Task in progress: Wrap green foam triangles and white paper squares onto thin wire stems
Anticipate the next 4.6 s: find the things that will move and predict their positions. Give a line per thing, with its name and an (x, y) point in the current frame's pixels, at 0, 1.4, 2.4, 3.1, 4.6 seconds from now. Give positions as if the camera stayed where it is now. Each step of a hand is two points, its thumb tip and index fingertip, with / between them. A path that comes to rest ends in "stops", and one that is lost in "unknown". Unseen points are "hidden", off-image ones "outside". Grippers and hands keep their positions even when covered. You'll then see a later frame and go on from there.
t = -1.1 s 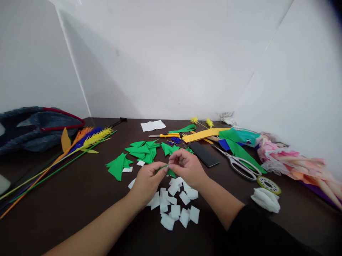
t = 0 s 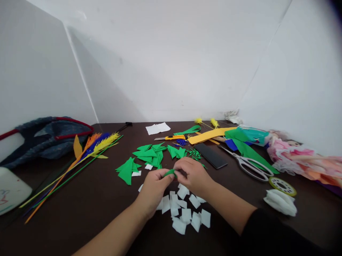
left hand: (175, 174)/(179, 177) (172, 170)/(177, 172) (173, 174)/(175, 181) (170, 175)/(173, 180) (169, 177)/(170, 180)
right hand: (178, 171)/(175, 174) (175, 171)/(170, 171) (178, 174)/(177, 176) (173, 176)/(170, 175) (174, 176)/(173, 176)

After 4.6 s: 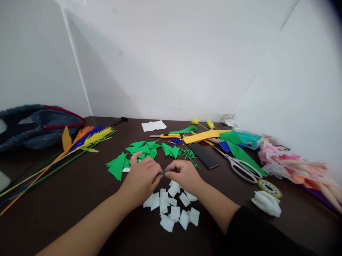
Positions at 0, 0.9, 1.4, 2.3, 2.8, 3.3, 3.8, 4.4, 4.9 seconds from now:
right hand: (166, 174)/(165, 173) (170, 173)/(166, 175) (166, 175)/(163, 177) (166, 176)/(164, 177) (170, 174)/(167, 177) (173, 169)/(170, 168) (167, 171)/(165, 171) (169, 170)/(167, 173) (165, 167)/(170, 176)

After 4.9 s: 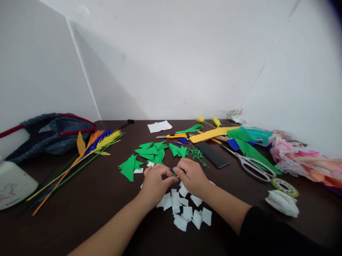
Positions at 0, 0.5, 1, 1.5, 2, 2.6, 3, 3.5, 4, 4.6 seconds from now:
green triangle rolled into a thin stem: (175, 175) (176, 172) (180, 178) (183, 175) (184, 175) (184, 176) (183, 176) (178, 173) (180, 175) (184, 169)
left hand: (176, 178)/(173, 183) (178, 176)/(176, 183) (183, 177)/(183, 187) (186, 177)/(187, 186) (186, 177)/(188, 187) (185, 179)/(187, 191) (179, 176)/(183, 182) (180, 175)/(176, 183) (183, 177)/(175, 182) (186, 176)/(182, 176)
right hand: (175, 168)/(181, 177) (178, 168)/(171, 167) (175, 168)/(185, 172) (184, 168)/(185, 171) (182, 165)/(188, 170) (180, 166)/(190, 171) (177, 166)/(189, 170) (177, 168)/(176, 172) (177, 165)/(186, 170) (182, 162)/(191, 167)

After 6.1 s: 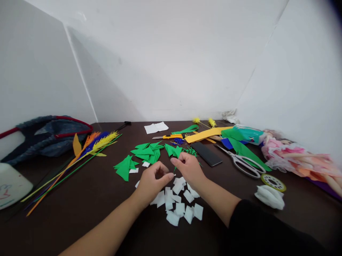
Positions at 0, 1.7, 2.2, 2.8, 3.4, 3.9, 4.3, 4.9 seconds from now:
green triangle rolled into a thin stem: (175, 169) (188, 151) hidden hidden hidden hidden hidden hidden
green triangle rolled into a thin stem: hidden hidden hidden hidden (155, 170) (158, 162) (172, 164) (168, 167)
right hand: (172, 159)/(182, 166) (192, 152)/(190, 153) (187, 167)/(185, 168) (187, 167)/(185, 168) (186, 168)/(185, 168) (183, 160)/(182, 161) (176, 160)/(174, 159) (172, 165)/(170, 166)

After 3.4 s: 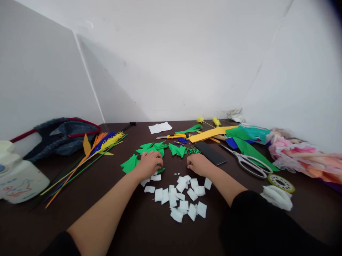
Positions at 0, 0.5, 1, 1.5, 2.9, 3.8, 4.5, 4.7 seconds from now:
green triangle rolled into a thin stem: (160, 169) (162, 160) (175, 162) (172, 166) (175, 166) (171, 163) (169, 166) (171, 163)
left hand: (160, 167)/(162, 168) (160, 156)/(160, 159) (172, 160)/(174, 159) (172, 162)/(174, 163) (174, 164)/(177, 165) (174, 164)/(176, 168) (173, 166)/(174, 172) (170, 162)/(172, 167)
right hand: (189, 167)/(189, 167) (187, 159)/(185, 160) (179, 159)/(178, 158) (175, 163)/(174, 164) (176, 164)/(176, 163) (177, 162)/(174, 163) (175, 168)/(176, 167) (174, 167)/(172, 164)

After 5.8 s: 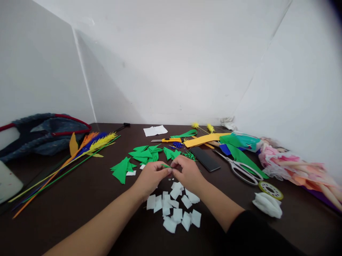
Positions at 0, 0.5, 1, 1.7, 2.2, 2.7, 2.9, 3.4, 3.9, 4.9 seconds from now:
green triangle rolled into a thin stem: (168, 167) (168, 166) (165, 173) (163, 174) (165, 171) (165, 172) (168, 170) (167, 171) (168, 171) (165, 174)
left hand: (172, 169)/(173, 173) (168, 164)/(170, 167) (165, 174)/(166, 178) (163, 176)/(163, 182) (164, 170)/(165, 174) (164, 173)/(165, 177) (166, 171)/(167, 172) (167, 173)/(168, 176) (166, 173)/(168, 176) (167, 176)/(167, 172)
right hand: (174, 169)/(173, 171) (172, 168)/(169, 168) (169, 173)/(166, 175) (167, 175)/(164, 178) (167, 172)/(166, 175) (169, 173)/(167, 176) (171, 170)/(170, 171) (172, 171)/(169, 173) stops

